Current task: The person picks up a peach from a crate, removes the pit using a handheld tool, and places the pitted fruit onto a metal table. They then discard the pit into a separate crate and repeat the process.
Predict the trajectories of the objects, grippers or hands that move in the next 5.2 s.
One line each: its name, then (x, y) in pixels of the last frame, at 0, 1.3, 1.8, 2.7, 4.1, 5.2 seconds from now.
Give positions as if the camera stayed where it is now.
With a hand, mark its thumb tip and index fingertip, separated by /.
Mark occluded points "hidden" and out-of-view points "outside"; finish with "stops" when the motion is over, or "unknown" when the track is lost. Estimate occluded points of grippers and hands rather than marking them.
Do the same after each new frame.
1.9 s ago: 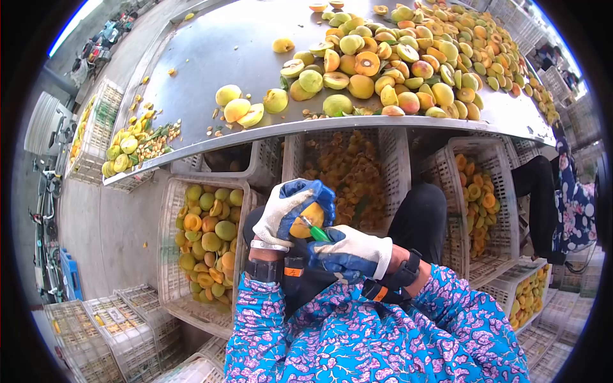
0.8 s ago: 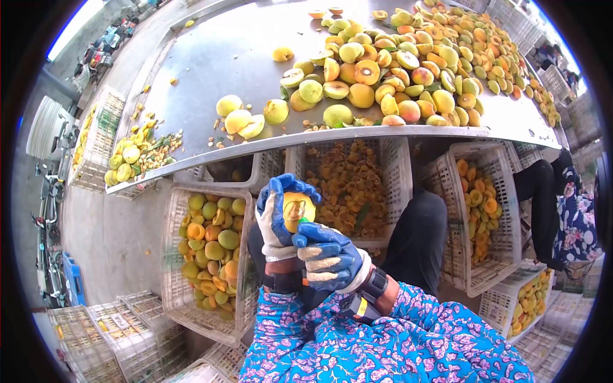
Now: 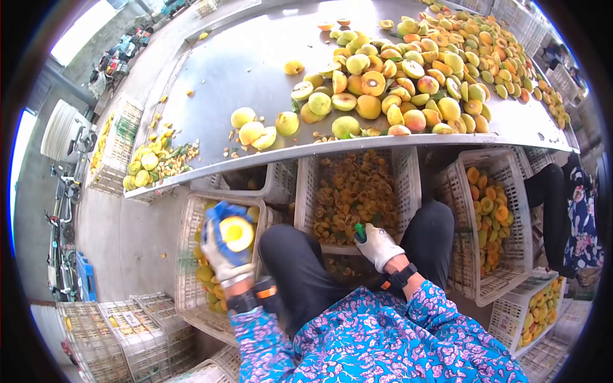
green-handled pitting tool: (360, 231) (298, 215) (290, 225) (308, 242) (309, 238) (358, 235)
yellow-orange peach half: (251, 132) (274, 203) (279, 213) (301, 229) (307, 228) hidden
left hand: (210, 215)/(221, 206) (244, 190)/(267, 174) (250, 200)/(272, 187) (291, 207)/(305, 206) (295, 207)/(315, 205) (198, 216)/(194, 211)
right hand: (357, 234)/(365, 235) (296, 231)/(310, 221) (289, 241)/(301, 230) (301, 255)/(305, 263) (312, 246)/(301, 266) (354, 244)/(362, 242)

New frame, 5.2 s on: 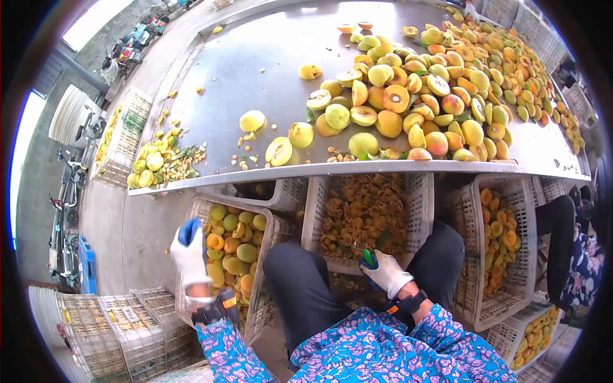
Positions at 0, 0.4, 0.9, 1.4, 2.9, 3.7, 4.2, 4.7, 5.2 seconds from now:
green-handled pitting tool: (366, 255) (365, 254) (353, 234) (305, 252) (318, 251) (319, 275) (324, 276) (331, 272) (372, 252)
yellow peach half: (279, 151) (287, 150) (273, 208) (289, 243) (309, 243) (310, 264) (316, 263) (323, 262) (317, 247)
left hand: (201, 226)/(197, 221) (294, 151)/(277, 134) (248, 190)/(264, 177) (263, 219)/(294, 217) (304, 214)/(318, 222) (309, 234)/(325, 244) (318, 229)/(335, 240) (329, 230)/(343, 243) (304, 212)/(331, 223)
right hand: (361, 265)/(369, 262) (360, 264)/(370, 259) (345, 251)/(355, 244) (304, 265)/(318, 258) (311, 271)/(311, 261) (319, 287)/(311, 304) (324, 288)/(317, 302) (335, 283)/(328, 299) (364, 266)/(363, 273)

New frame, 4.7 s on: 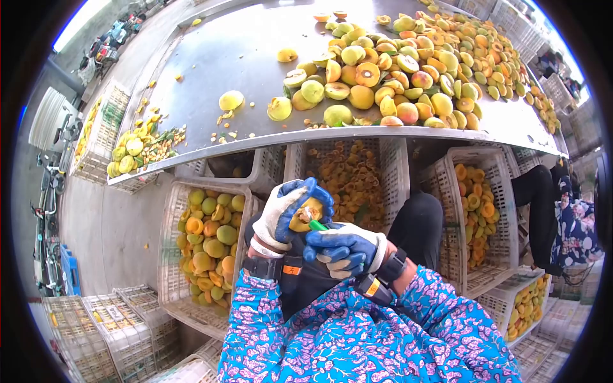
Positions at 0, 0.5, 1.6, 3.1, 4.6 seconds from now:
green-handled pitting tool: (314, 224) (352, 209) (343, 220) (304, 222) (301, 228)
yellow peach half: (306, 214) (298, 201) hidden hidden hidden
pale yellow peach half: (231, 101) (231, 101) (226, 98) (294, 206) (296, 216)
left hand: (310, 181)/(324, 195) (285, 167)/(311, 178) (222, 89)/(227, 90) (275, 177)/(302, 183) (285, 185)/(309, 196)
right hand: (319, 235)/(314, 253) (346, 222)/(345, 232) (340, 230)/(347, 224) (296, 244)/(296, 239) (308, 236)/(304, 255)

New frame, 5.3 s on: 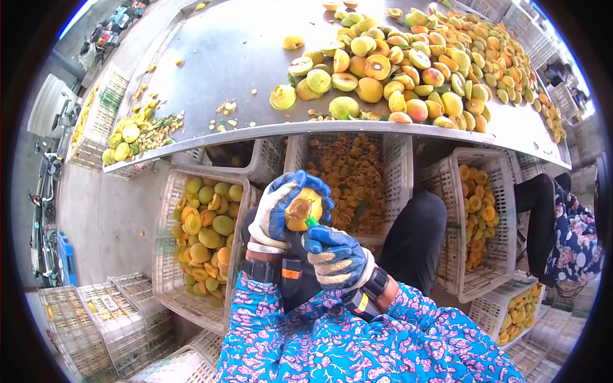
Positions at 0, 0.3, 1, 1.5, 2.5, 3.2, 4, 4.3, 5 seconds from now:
green-handled pitting tool: (310, 221) (294, 212) (295, 211) (303, 213) (306, 223) (351, 221) (347, 220) (346, 209) (291, 200)
pale yellow peach half: (304, 209) (288, 198) (288, 196) (297, 195) (305, 195) (187, 211) hidden hidden hidden
yellow-green peach half: (283, 98) (283, 98) (283, 98) (283, 98) (283, 98) (283, 98) (273, 93) (254, 142) (277, 185)
left hand: (298, 173)/(319, 188) (262, 167)/(293, 170) (264, 170)/(290, 160) (278, 175)/(295, 164) (288, 171)/(305, 167) (172, 195)/(174, 186) (266, 80)/(273, 79) (226, 119)/(255, 106) (246, 162)/(278, 153)
right hand: (320, 229)/(319, 247) (302, 218)/(301, 234) (303, 217)/(296, 239) (315, 216)/(311, 235) (309, 237)/(304, 259) (346, 231)/(351, 237) (343, 230)/(352, 227) (341, 221)/(349, 217) (290, 220)/(305, 207)

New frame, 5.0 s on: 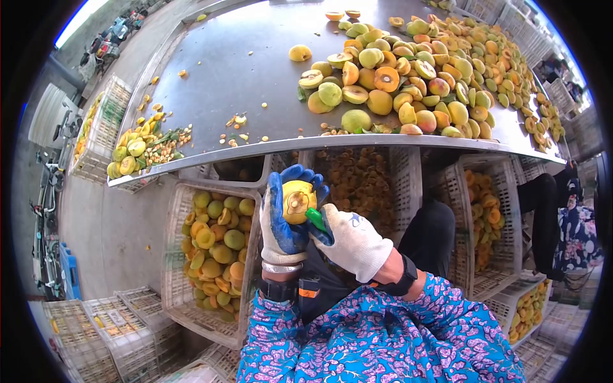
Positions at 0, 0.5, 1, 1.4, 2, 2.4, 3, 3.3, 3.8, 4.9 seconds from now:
green-handled pitting tool: (312, 215) (322, 214) (330, 224) (328, 228) hidden hidden hidden (354, 210) (358, 208) (372, 204)
yellow-green peach half: (298, 201) (314, 201) (325, 211) (327, 216) hidden hidden hidden (359, 197) (351, 195) (358, 196)
left hand: (268, 179)/(300, 169) (296, 174)/(318, 176) (320, 180)/(335, 188) (323, 191)/(333, 198) unknown
right hand: (312, 236)/(326, 222) (321, 235)/(331, 225) (324, 247)/(331, 238) (324, 251)/(327, 246) unknown

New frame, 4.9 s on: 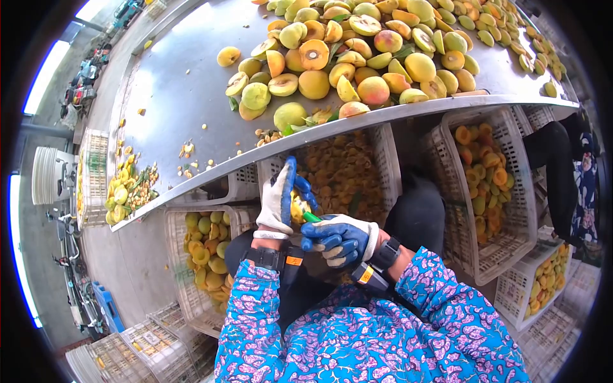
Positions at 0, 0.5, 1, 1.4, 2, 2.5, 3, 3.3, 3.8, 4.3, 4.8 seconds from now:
green-handled pitting tool: (309, 217) (314, 218) (335, 205) (329, 219) (326, 216) (295, 206) (252, 243) (237, 242) (254, 237) (267, 236) (280, 238)
yellow-green peach half: (298, 208) (298, 207) (271, 208) (176, 284) hidden hidden hidden hidden hidden hidden hidden
light green peach half: (256, 96) (256, 96) (256, 96) (256, 96) (259, 90) (223, 201) (237, 233) (237, 236) (247, 221) (247, 228) (266, 229)
left hand: (289, 161)/(303, 184) (293, 171)/(288, 173) (242, 175)/(263, 178) (155, 255)/(164, 259) (268, 104)/(262, 77) (194, 192)/(216, 175) (205, 221)/(236, 209) (209, 224)/(244, 209) (214, 210)/(246, 202) (215, 213)/(248, 206) (246, 209)/(261, 209)
right hand: (313, 227)/(309, 245) (319, 226)/(316, 245) (332, 218)/(340, 218) (325, 231)/(337, 228) (326, 226)/(338, 221) (292, 230)/(302, 219) (256, 261)/(264, 246) (250, 251)/(234, 229) (266, 243)/(260, 229) (272, 249)/(279, 236) (281, 251)/(288, 243)

